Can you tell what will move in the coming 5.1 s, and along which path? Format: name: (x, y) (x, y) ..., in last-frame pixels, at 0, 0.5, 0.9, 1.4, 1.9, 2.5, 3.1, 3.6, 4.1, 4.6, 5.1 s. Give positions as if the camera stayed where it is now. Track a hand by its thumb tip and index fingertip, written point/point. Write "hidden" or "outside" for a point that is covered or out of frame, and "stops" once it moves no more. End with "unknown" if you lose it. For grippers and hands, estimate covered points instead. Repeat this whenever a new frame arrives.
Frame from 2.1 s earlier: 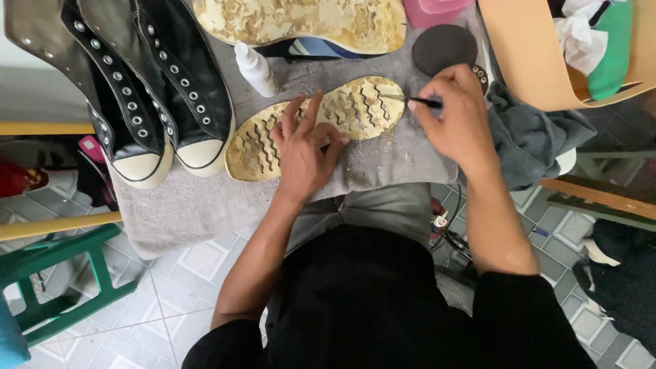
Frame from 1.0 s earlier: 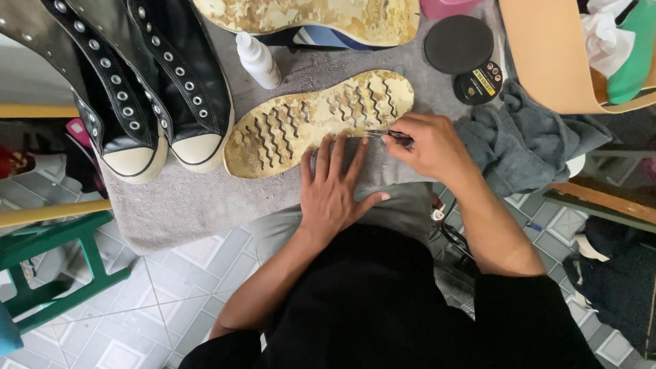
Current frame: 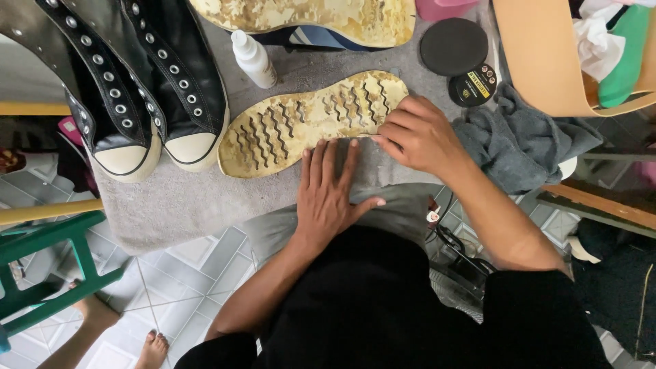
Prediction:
detached beige rubber shoe sole: (314, 119) (314, 119) (314, 119) (313, 118) (314, 118) (310, 117) (299, 118) (298, 121) (298, 120) (291, 124) (291, 124)
small black thread snips: (375, 136) (387, 131) (386, 135) (383, 131) (380, 125) (342, 117) (317, 112) (316, 106) (312, 96) (302, 105) (297, 101)
left hand: (386, 202)/(355, 142) (379, 193)/(341, 141) (385, 200)/(341, 140) (384, 204)/(342, 139) (380, 203)/(342, 141) (357, 202)/(322, 147) stops
right hand: (374, 134)/(384, 136) (377, 133)/(387, 134) (377, 133)/(388, 139) (374, 134)/(387, 137) (369, 128)/(384, 131) (346, 118)/(340, 114) (308, 119)/(317, 112) (309, 119)/(316, 107) (302, 107)/(312, 96) (296, 116)/(307, 110) (291, 111)/(300, 103)

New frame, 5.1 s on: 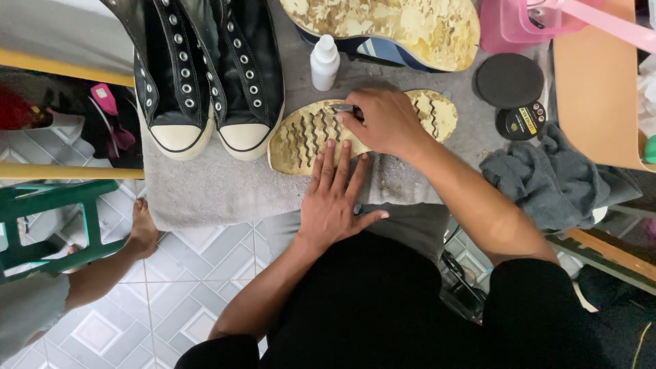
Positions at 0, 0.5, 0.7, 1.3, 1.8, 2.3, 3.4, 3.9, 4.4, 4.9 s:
detached beige rubber shoe sole: (340, 130) (341, 133) (340, 135) (382, 120) (379, 118) (350, 131) (388, 135) (426, 139) (431, 152) (423, 147)
small black thread snips: (347, 109) (351, 113) (349, 114) (319, 131) (318, 133) (355, 120) (443, 152) (455, 173) (470, 191) (447, 182)
left hand: (391, 217)/(366, 153) (391, 217)/(367, 155) (390, 220)/(364, 157) (365, 217)/(330, 166) (365, 218)/(329, 164) (312, 151)/(300, 140) (352, 164)/(341, 150) (430, 188)/(426, 167) (426, 202)/(434, 184) (419, 197)/(418, 184)
right hand: (340, 117)/(349, 111) (344, 123)/(349, 115) (340, 125)/(348, 115) (313, 136)/(318, 126) (315, 139)/(322, 133) (338, 129)/(349, 123) (420, 153)/(429, 161) (427, 180)/(435, 173) (428, 195)/(444, 196) (421, 184)/(426, 184)

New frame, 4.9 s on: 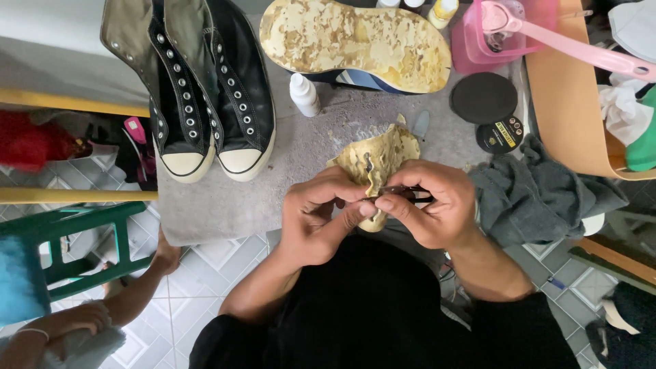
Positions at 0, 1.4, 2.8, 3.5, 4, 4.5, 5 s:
detached beige rubber shoe sole: (375, 161) (374, 159) (378, 161) (358, 159) (370, 167) stops
left hand: (374, 206)/(372, 194) (373, 201)/(372, 191) (376, 198)/(373, 181) (360, 195)/(361, 184) (369, 208)/(366, 196) (369, 212)/(368, 203) (373, 213)/(370, 204)
right hand: (377, 194)/(385, 194) (378, 190)/(385, 192) (383, 186)/(395, 191) (368, 176)/(372, 179) (369, 198)/(381, 198) (375, 202)/(382, 206) (381, 194)/(382, 200)

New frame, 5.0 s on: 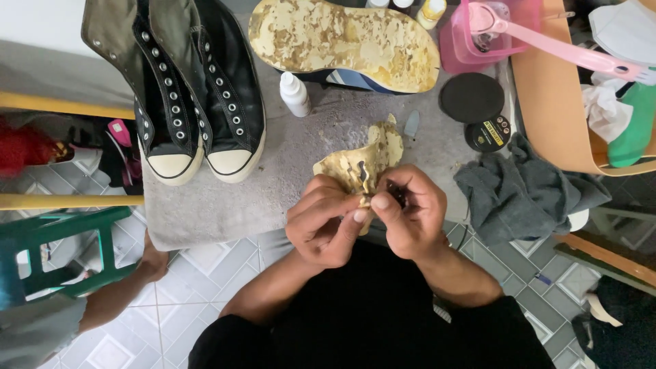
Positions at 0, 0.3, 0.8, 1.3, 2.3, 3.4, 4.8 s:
detached beige rubber shoe sole: (364, 164) (362, 164) (356, 164) (350, 163) (349, 161) (354, 151) (353, 151)
small black thread snips: (395, 193) (427, 215) (402, 221) (404, 222) (397, 229) (386, 206) (384, 212)
left hand: (367, 208)/(363, 199) (367, 201)/(363, 187) (366, 201)/(372, 193) (361, 201)/(364, 194) (360, 200)/(362, 191) (364, 184)/(366, 175) (356, 186)/(355, 176)
right hand: (374, 189)/(375, 196) (382, 198)/(395, 177) (374, 188)/(372, 188) (366, 196)/(364, 185) (371, 191)/(359, 191) (381, 169)/(373, 177) (360, 174)/(359, 177)

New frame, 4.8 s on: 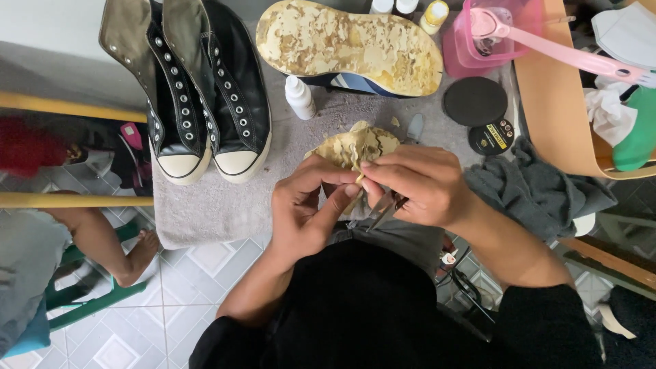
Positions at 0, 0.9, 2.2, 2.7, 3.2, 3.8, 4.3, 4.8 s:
detached beige rubber shoe sole: (355, 151) (365, 156) (371, 169) (369, 168) stops
small black thread snips: (384, 210) (424, 175) (409, 197) (398, 212) (378, 232) stops
left hand: (357, 184)/(356, 175) (369, 185)/(357, 164) (372, 210)/(366, 200) (357, 193)/(356, 206) (354, 187)/(350, 205) (351, 195)/(350, 199) (354, 195)/(349, 199) (357, 193)/(351, 197)
right hand: (361, 172)/(360, 175) (382, 164)/(380, 165) (366, 195)/(375, 197) (362, 205)/(368, 200) (355, 201)/(358, 206) (360, 200)/(361, 201) (359, 200)/(357, 200) (357, 203)/(356, 197)

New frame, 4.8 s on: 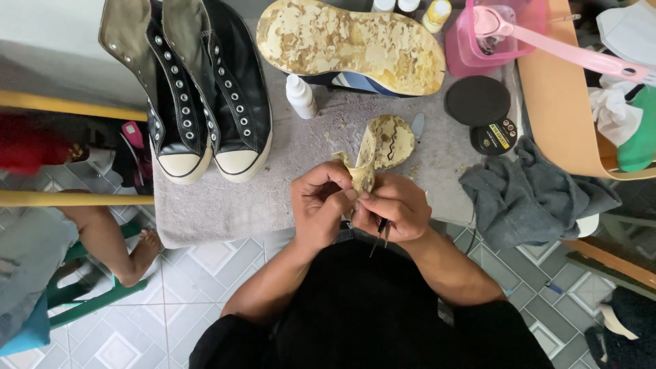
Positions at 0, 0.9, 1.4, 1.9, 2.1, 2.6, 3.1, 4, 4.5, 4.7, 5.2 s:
detached beige rubber shoe sole: (367, 164) (365, 163) (363, 161) (363, 159) (364, 159) (365, 158) (365, 159) (339, 148) (347, 125) (359, 124) (369, 120)
small black thread snips: (381, 231) (380, 230) (379, 226) (379, 225) (382, 222) (385, 217) (386, 218) (417, 170) (408, 171) (412, 178) (417, 170)
left hand: (357, 191)/(351, 194) (351, 193)/(348, 194) (356, 191)/(348, 193) (349, 188)/(343, 188) (352, 189)/(348, 188) (355, 182)/(351, 185) (353, 186)/(351, 186) (332, 161)/(342, 164) (358, 145)/(356, 149) (360, 149)/(363, 155) (366, 154)/(365, 149)
right hand: (357, 201)/(356, 195) (357, 200)/(356, 197) (355, 197)/(355, 192) (356, 196)/(353, 191) (358, 197)/(357, 191) (360, 192)/(360, 189) (359, 194)/(359, 190) (368, 172)/(382, 126) (366, 153)/(389, 166) (373, 159)/(400, 180) (382, 154)/(398, 171)

